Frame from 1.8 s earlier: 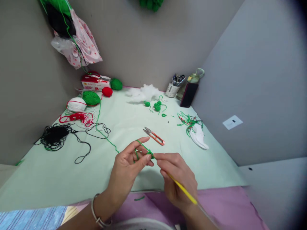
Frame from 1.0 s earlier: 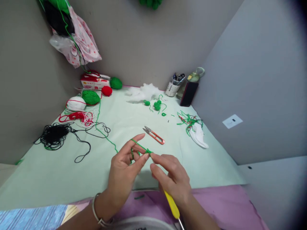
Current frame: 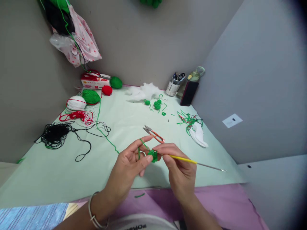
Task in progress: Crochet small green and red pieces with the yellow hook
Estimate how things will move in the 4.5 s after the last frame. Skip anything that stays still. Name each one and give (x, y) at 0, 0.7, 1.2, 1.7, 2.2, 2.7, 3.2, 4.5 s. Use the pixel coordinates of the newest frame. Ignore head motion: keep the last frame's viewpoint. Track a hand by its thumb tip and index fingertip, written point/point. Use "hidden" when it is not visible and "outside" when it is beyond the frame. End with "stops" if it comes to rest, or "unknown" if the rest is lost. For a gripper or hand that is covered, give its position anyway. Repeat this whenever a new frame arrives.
yellow crochet hook: (183, 160) (183, 157) (180, 158) (181, 149) (165, 176) (181, 149) (178, 147) (186, 168)
left hand: (156, 155)/(153, 138) (156, 152)/(153, 138) (156, 153)/(155, 139) (155, 153)/(151, 136) (152, 148)/(150, 133) (156, 155)/(152, 138) (150, 148)/(151, 139) (151, 154)/(150, 139)
right hand: (165, 155)/(157, 154) (163, 153)/(156, 151) (164, 151)/(158, 151) (165, 146)/(159, 147) (155, 157)/(147, 153) (164, 146)/(158, 147) (167, 144)/(161, 146) (166, 159)/(158, 157)

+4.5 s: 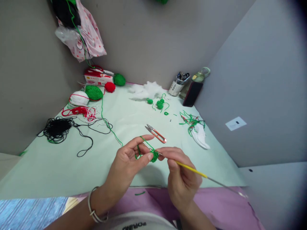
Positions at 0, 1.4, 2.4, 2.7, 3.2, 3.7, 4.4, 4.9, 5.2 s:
yellow crochet hook: (191, 169) (189, 157) (166, 189) (189, 156) (186, 150) (181, 144) (182, 149) (176, 151) (175, 149)
left hand: (155, 153)/(154, 138) (150, 148)/(150, 137) (155, 150)/(154, 136) (154, 150)/(152, 135) (159, 158)/(153, 132) (155, 164)/(157, 141) (157, 157)/(155, 137) (158, 157)/(154, 135) (159, 156)/(154, 135)
right hand: (169, 159)/(162, 157) (174, 152)/(165, 151) (158, 161)/(149, 157) (173, 153)/(166, 154) (174, 148)/(167, 150) (175, 142)/(170, 149) (170, 147)/(164, 149) (164, 149)/(157, 150) (162, 146)/(154, 148)

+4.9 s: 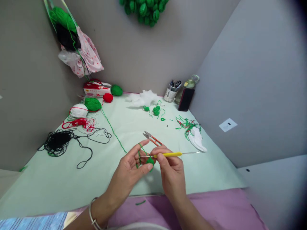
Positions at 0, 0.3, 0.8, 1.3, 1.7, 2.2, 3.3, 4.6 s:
yellow crochet hook: (169, 155) (168, 153) (172, 157) (172, 157) (177, 160) (175, 158) (168, 188) (136, 111)
small green crochet piece with yarn: (151, 163) (152, 160) (151, 159) (150, 162) (150, 161) (148, 161) (145, 169) (130, 124)
left hand: (154, 162)/(149, 141) (154, 161)/(150, 141) (154, 159)/(149, 137) (153, 161)/(145, 134) (152, 158)/(147, 137) (151, 155)/(147, 138) (149, 155)/(148, 141) (138, 124)/(135, 123)
right hand: (158, 154)/(152, 155) (156, 151)/(149, 153) (154, 151)/(152, 149) (156, 155)/(154, 153) (160, 155)/(155, 154) (162, 155)/(155, 154) (153, 165)/(147, 157) (151, 139)/(150, 139)

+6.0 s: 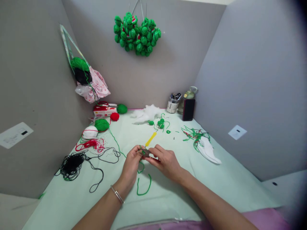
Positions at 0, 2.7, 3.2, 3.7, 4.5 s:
yellow crochet hook: (151, 139) (146, 151) (149, 174) (167, 183) (169, 169)
small green crochet piece with yarn: (144, 152) (131, 159) (131, 180) (150, 192) (150, 180)
red thread snips: (150, 154) (155, 162) stops
left hand: (147, 151)/(144, 151) (130, 146)/(132, 157) (132, 167)/(132, 174) (152, 184)/(146, 164) (148, 170)/(143, 152)

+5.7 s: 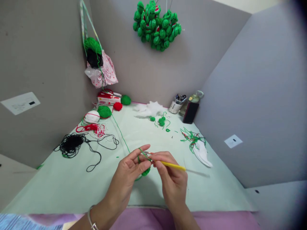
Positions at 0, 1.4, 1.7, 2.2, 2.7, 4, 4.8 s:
yellow crochet hook: (173, 166) (164, 179) (178, 163) (186, 169) (177, 165) (166, 186) (184, 160)
small green crochet piece with yarn: (146, 171) (143, 164) (145, 166) (143, 169) (151, 164) (146, 172) (153, 175)
left hand: (153, 159)/(150, 145) (150, 156)/(147, 142) (151, 158)/(149, 145) (153, 158)/(152, 148) (155, 162)/(153, 149) (155, 158)/(155, 149) (161, 171)/(156, 148)
right hand: (155, 160)/(147, 158) (156, 164)/(150, 159) (166, 160)/(159, 160) (166, 162)/(159, 161) (166, 161)/(159, 161) (161, 169)/(154, 162) (169, 155)/(165, 155)

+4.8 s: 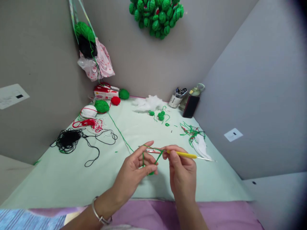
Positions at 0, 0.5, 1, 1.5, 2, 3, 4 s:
yellow crochet hook: (184, 155) (180, 155) (188, 170) (188, 158) (181, 148) (183, 154) (203, 155)
small green crochet piece with yarn: (152, 170) (157, 156) (148, 170) (147, 168) (151, 156) (156, 160) (192, 174)
left hand: (160, 166)/(155, 142) (158, 154)/(155, 143) (156, 155)/(157, 145) (157, 154)/(155, 139) (161, 171)/(160, 147) (161, 161)/(159, 142) (157, 141)/(157, 140)
right hand: (169, 150)/(164, 149) (168, 150)/(162, 151) (170, 160)/(163, 156) (174, 154)/(167, 154) (176, 144)/(171, 145) (171, 149)/(166, 149) (201, 156)/(196, 159)

